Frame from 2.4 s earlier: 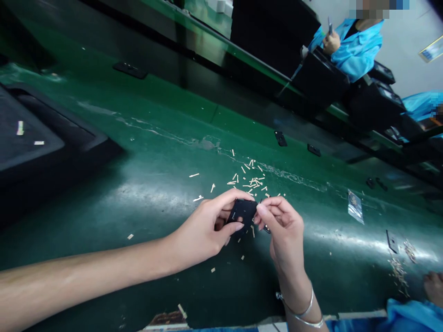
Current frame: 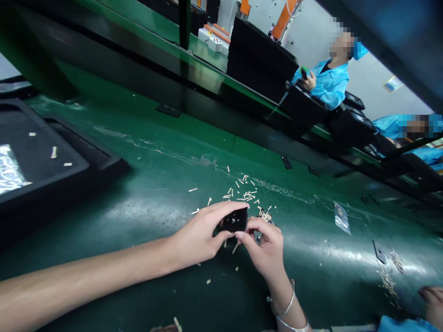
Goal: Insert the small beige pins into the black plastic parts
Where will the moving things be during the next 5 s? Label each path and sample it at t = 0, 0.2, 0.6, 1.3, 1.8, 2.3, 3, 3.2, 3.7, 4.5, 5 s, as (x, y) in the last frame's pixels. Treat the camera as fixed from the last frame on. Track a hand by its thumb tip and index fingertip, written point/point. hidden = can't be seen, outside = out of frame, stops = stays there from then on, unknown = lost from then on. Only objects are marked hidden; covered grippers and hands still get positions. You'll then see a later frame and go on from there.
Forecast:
black plastic housing: (235, 220) (222, 183) (225, 137) (271, 153) stops
small black and gold component: hidden hidden hidden hidden (252, 225) (245, 221) (238, 211) (237, 212) (240, 209) (239, 213) (233, 216)
left hand: (232, 228)/(248, 206) (226, 184)/(231, 185) (227, 131)/(221, 131) (233, 205)/(241, 207) (235, 219)/(244, 218) (235, 213)/(241, 213) (235, 216)/(239, 220) (234, 215)/(234, 222) (234, 206)/(237, 216) (237, 213)/(234, 222) (234, 211)/(227, 218)
right hand: (236, 232)/(241, 237) (266, 209)/(264, 214) (271, 205)/(269, 212) (257, 223)/(254, 221) (260, 225)/(256, 228) (249, 225)/(248, 228) (242, 218)/(238, 216) (242, 219)/(236, 219) (252, 216)/(246, 212) (247, 217)/(243, 216) (240, 222)/(238, 221)

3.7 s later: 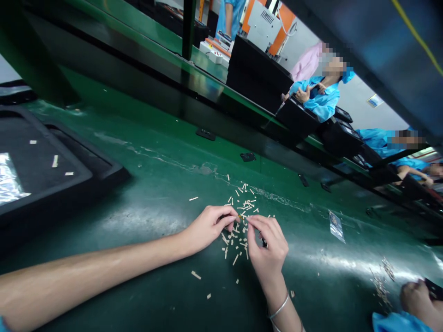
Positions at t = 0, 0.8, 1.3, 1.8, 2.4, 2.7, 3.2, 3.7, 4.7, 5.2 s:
black plastic housing: (206, 134) (206, 134) (206, 134) (206, 134) (229, 141) (235, 143) (255, 208) (259, 231) (256, 227) (255, 226)
small black and gold component: (241, 219) (240, 224) (235, 226) (233, 232) (242, 226) (247, 223) (254, 218) (250, 224) stops
left hand: (235, 216)/(238, 226) (238, 223)/(235, 233) (236, 221)/(229, 228) (237, 229)/(229, 235) (237, 155)/(239, 153) (237, 145)/(234, 143) (245, 210)/(237, 200) (243, 230)/(237, 226) (243, 233)/(239, 227) (243, 234)/(238, 229)
right hand: (253, 226)/(247, 222) (248, 228)/(244, 227) (242, 233)/(239, 231) (239, 236)/(236, 236) (251, 234)/(249, 236) (250, 233)/(243, 235) (257, 219)/(254, 224) (252, 224)/(253, 231) stops

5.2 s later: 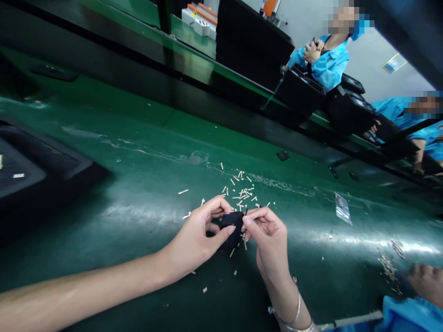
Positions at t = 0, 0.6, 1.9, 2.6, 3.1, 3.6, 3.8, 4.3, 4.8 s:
black plastic housing: (232, 230) (235, 230) (244, 230) (237, 223) (232, 222) (228, 221) (229, 234) (236, 248) (234, 249)
left hand: (236, 227)/(230, 222) (238, 225)/(230, 216) (228, 225)/(252, 212) (222, 223)/(246, 199) (218, 226)/(242, 206) (226, 224)/(240, 199) (231, 231)/(247, 207) (231, 243)/(255, 224) (232, 248)/(253, 223)
right hand: (244, 218)/(247, 221) (254, 213)/(250, 208) (249, 226)/(248, 233) (245, 221)/(243, 219) (243, 221)/(240, 227) (262, 213)/(252, 209) (248, 227)/(249, 225) (251, 231)/(252, 234) (250, 225)/(247, 229)

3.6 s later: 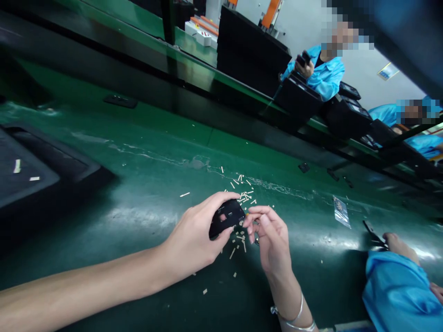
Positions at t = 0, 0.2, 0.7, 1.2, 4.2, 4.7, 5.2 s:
black plastic housing: (227, 219) (229, 227) (234, 237) (232, 239) hidden hidden hidden
left hand: (226, 225)/(239, 201) (231, 232)/(246, 209) (231, 244)/(254, 225) (232, 248)/(252, 224) (235, 216)/(228, 216) unknown
right hand: (260, 215)/(251, 211) (247, 228)/(248, 227) (250, 232)/(251, 235) (248, 226)/(246, 230) unknown

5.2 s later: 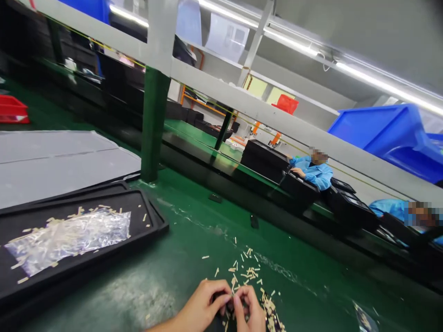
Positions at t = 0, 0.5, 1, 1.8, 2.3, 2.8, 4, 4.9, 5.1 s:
left hand: (235, 294)/(233, 307) (233, 294)/(233, 309) (226, 299)/(231, 310) (226, 291)/(229, 305) (225, 293)/(228, 312) (228, 296)/(229, 311) (223, 299)/(222, 320) (227, 291)/(223, 306) (226, 286)/(222, 300)

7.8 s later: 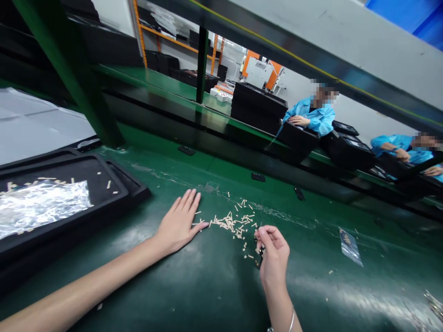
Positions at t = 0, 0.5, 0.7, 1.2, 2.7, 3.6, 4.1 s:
black plastic housing: (187, 150) (187, 150) (187, 150) (208, 146) (214, 238) stops
small black and gold component: (258, 230) (260, 229) (259, 229) (257, 228) (234, 236) stops
pile of small beige pins: (234, 223) (244, 225) (236, 223) stops
left hand: (207, 225)/(201, 196) (240, 217)/(244, 198) (203, 176)/(212, 164) (196, 156)/(199, 153) (228, 245)/(223, 243) stops
right hand: (261, 229)/(262, 231) (263, 227)/(263, 229) (261, 228)/(262, 230) (257, 229)/(256, 237) (237, 238)/(237, 241) stops

